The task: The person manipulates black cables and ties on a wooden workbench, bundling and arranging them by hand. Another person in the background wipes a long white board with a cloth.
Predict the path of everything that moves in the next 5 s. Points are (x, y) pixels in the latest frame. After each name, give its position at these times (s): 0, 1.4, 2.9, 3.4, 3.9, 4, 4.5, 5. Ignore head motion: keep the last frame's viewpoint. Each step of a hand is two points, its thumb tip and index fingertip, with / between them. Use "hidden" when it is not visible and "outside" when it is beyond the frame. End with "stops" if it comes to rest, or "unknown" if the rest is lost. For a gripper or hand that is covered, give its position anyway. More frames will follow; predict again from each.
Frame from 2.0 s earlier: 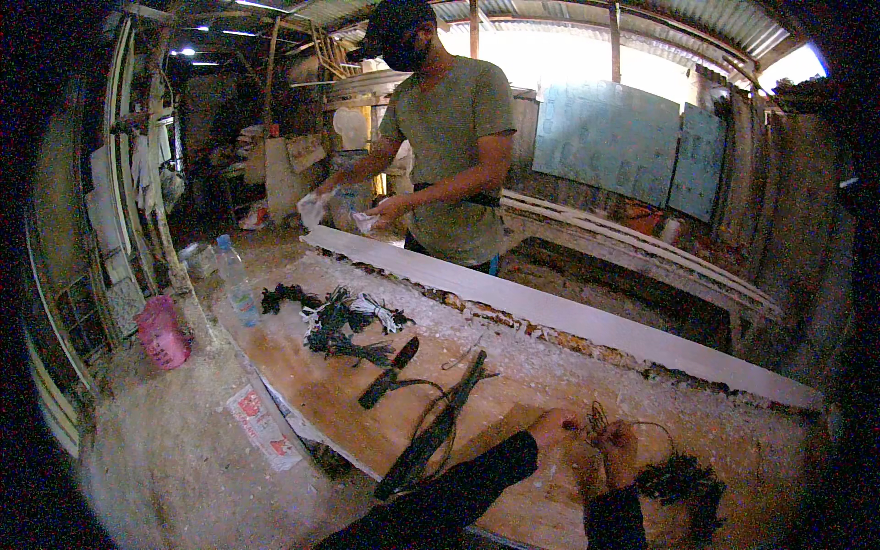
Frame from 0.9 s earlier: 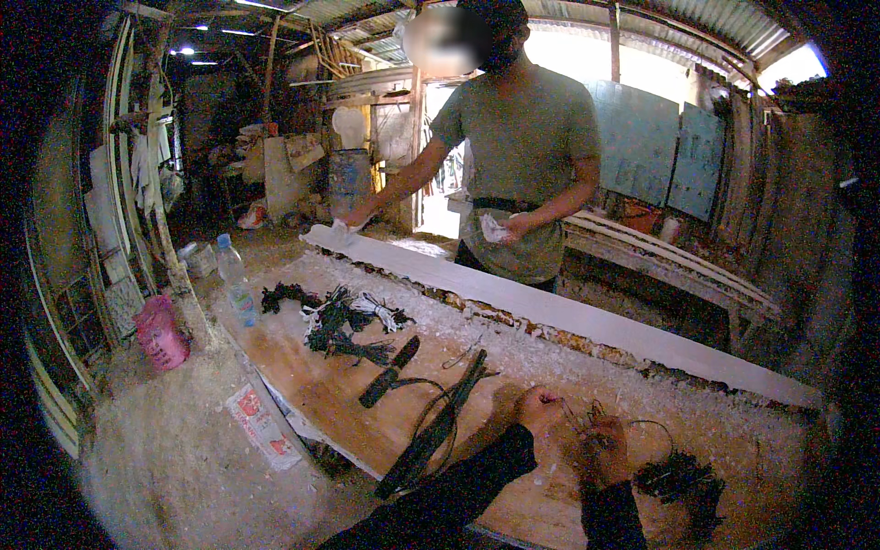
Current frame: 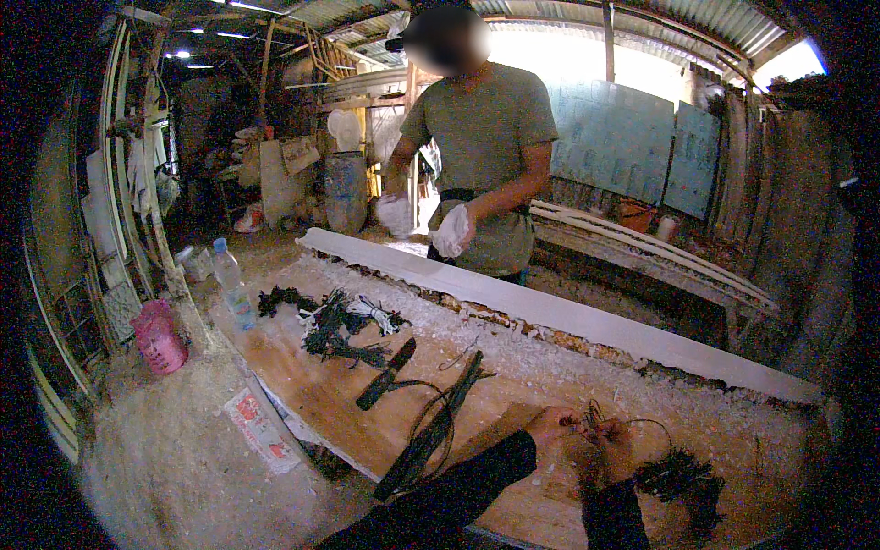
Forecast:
black plastic strip: (440, 393) (440, 393) (440, 393) (446, 416) (514, 426) (530, 423) (560, 406) (561, 416)
left hand: (579, 430)/(579, 424) (549, 400)/(547, 399) (446, 509)/(448, 498) (419, 507)/(423, 494) (506, 430)/(504, 423) (529, 422)/(526, 414) (551, 414)/(549, 418) (551, 417)/(548, 421)
right hand: (592, 432)/(599, 433) (593, 425)/(596, 427) (609, 442)/(611, 436) (455, 438)/(454, 431) (517, 438)/(520, 430) (532, 436)/(537, 426) (561, 421)/(559, 424) (566, 420)/(567, 422)

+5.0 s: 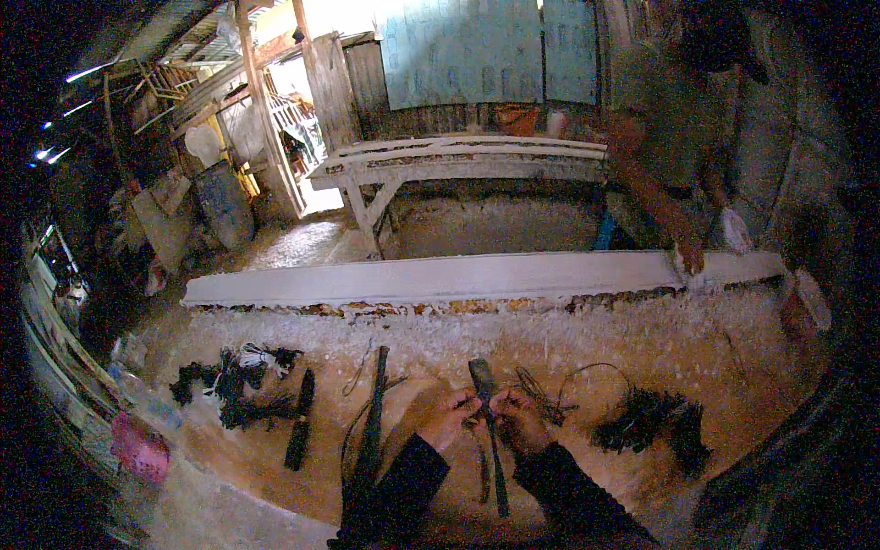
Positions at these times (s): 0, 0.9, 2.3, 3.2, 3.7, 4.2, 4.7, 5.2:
left hand: (480, 400)/(480, 403) (471, 392)/(476, 393) (475, 393)/(475, 391) (489, 406)/(487, 404) (477, 393)/(474, 398) (453, 379)/(457, 382) (478, 395)/(478, 397) (476, 394)/(469, 401)
right hand: (496, 402)/(498, 403) (497, 395)/(495, 397) (487, 400)/(489, 399) (505, 387)/(504, 393) (496, 394)/(493, 399) (475, 415)/(479, 417) (492, 400)/(493, 402) (483, 401)/(489, 405)

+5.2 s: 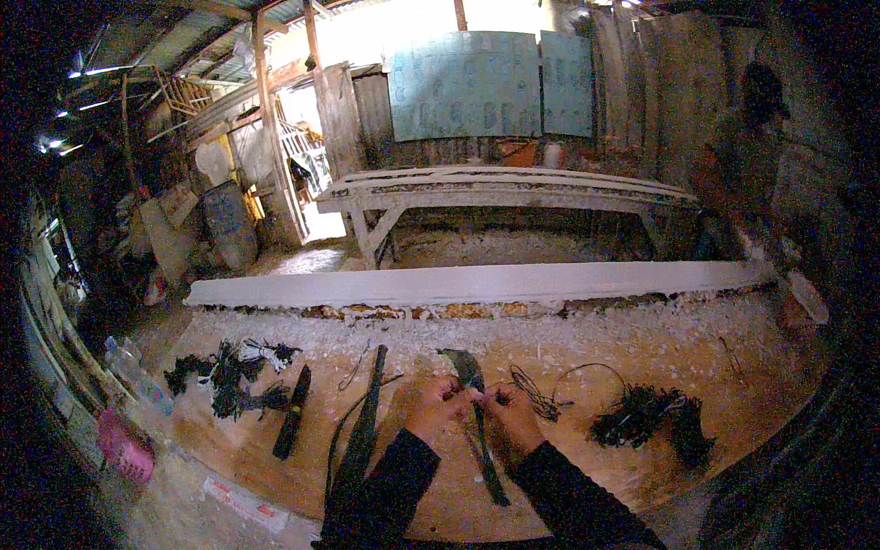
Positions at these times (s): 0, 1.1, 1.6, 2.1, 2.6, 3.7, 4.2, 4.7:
black plastic strip: (476, 397) (474, 398) (475, 398) (477, 397) (463, 386) (451, 383) (450, 377) (456, 385)
left hand: (471, 387)/(464, 395) (470, 389)/(467, 391) (471, 396)/(459, 400) (476, 400)/(474, 397) (463, 387)/(458, 378) (451, 385)/(441, 381) (450, 381)/(441, 378) (439, 375)/(437, 378)

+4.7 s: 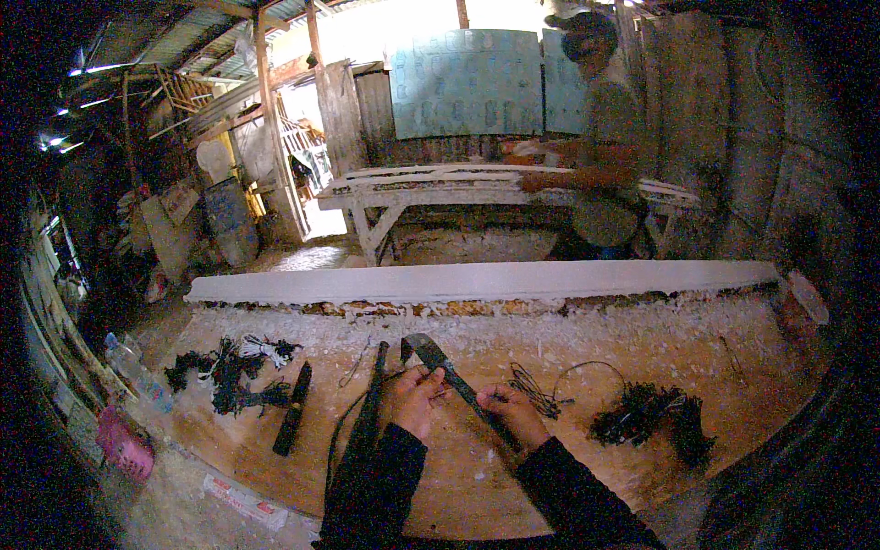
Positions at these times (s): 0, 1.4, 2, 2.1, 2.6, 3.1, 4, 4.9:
black plastic strip: (455, 382) (469, 391) (471, 388) (471, 388) (463, 392) (465, 393) (463, 395) (476, 382)
left hand: (439, 372)/(436, 375) (459, 380)/(456, 375) (470, 393)/(466, 388) (469, 392)/(465, 386) (458, 380)/(453, 376) (447, 394)/(394, 366) (499, 511)/(414, 468) (474, 385)/(471, 391)
right hand: (480, 398)/(480, 401) (480, 397)/(481, 397) (486, 391)/(485, 394) (483, 393)/(485, 391) (473, 405)/(476, 392) (473, 404)/(472, 396) (469, 401)/(469, 391) (487, 389)/(489, 378)

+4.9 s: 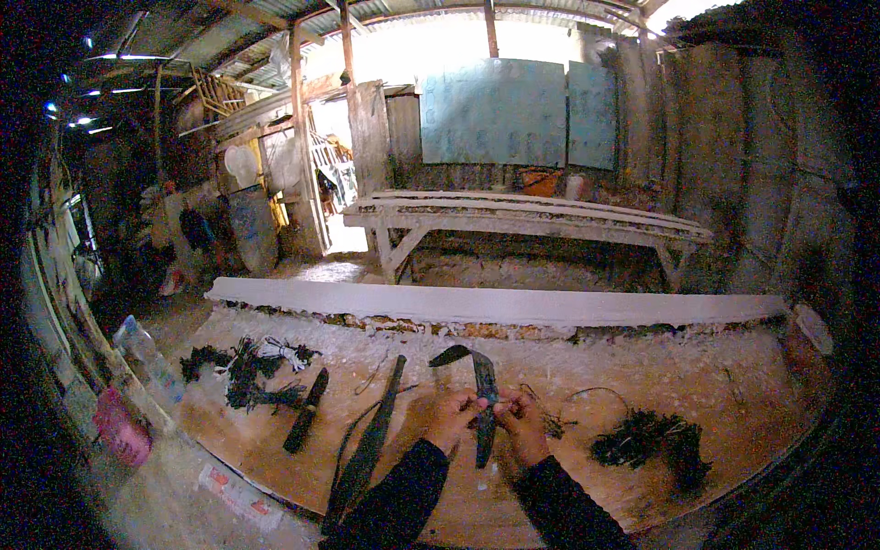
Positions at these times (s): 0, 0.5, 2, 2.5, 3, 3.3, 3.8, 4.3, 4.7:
black plastic strip: (487, 399) (497, 411) (481, 425) (482, 425) (484, 426) (486, 426) (483, 425) (438, 399) (365, 411)
left hand: (485, 402)/(481, 408) (496, 413)/(488, 421) (490, 412)/(491, 411) (490, 414)/(489, 414) (490, 418)/(490, 415) (490, 417)/(491, 414) (492, 413)/(493, 411) (389, 369)/(402, 360) (293, 379)/(300, 367)
right hand: (497, 406)/(500, 396) (508, 404)/(507, 406) (497, 411)/(496, 410) (498, 415)/(497, 413) (497, 417)/(500, 418) (498, 420)/(502, 420) (498, 417)/(499, 417) (493, 427)/(500, 426) (506, 435)/(514, 430)

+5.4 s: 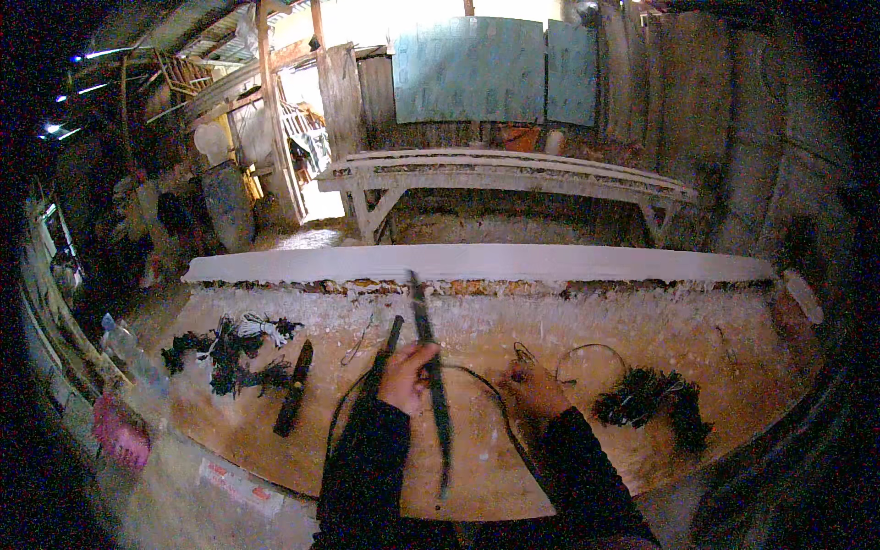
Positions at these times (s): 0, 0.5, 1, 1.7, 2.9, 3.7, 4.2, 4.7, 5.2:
black plastic strip: (433, 374) (480, 392) (480, 394) (482, 393) (486, 394) (407, 360) (499, 384) (503, 407) (469, 391)
narrow black plastic strip: (498, 399) (510, 430) (509, 431) (512, 435) (512, 434) (503, 414) (505, 426) (515, 440) (511, 432)
left hand: (429, 350)/(428, 354) (481, 380)/(480, 368) (485, 381)/(481, 374) (485, 381)/(484, 374) (481, 384)/(481, 385) (307, 346)/(312, 339) (257, 355)/(257, 354) (379, 336)/(380, 336) (473, 374)/(469, 362)
right hand: (502, 382)/(503, 384) (491, 379)/(488, 382) (492, 380)/(490, 382) (495, 383)/(494, 380) (493, 384)/(498, 388) (505, 375)/(510, 374) (525, 358)/(529, 368) (507, 368)/(509, 377) (495, 371)/(490, 368)

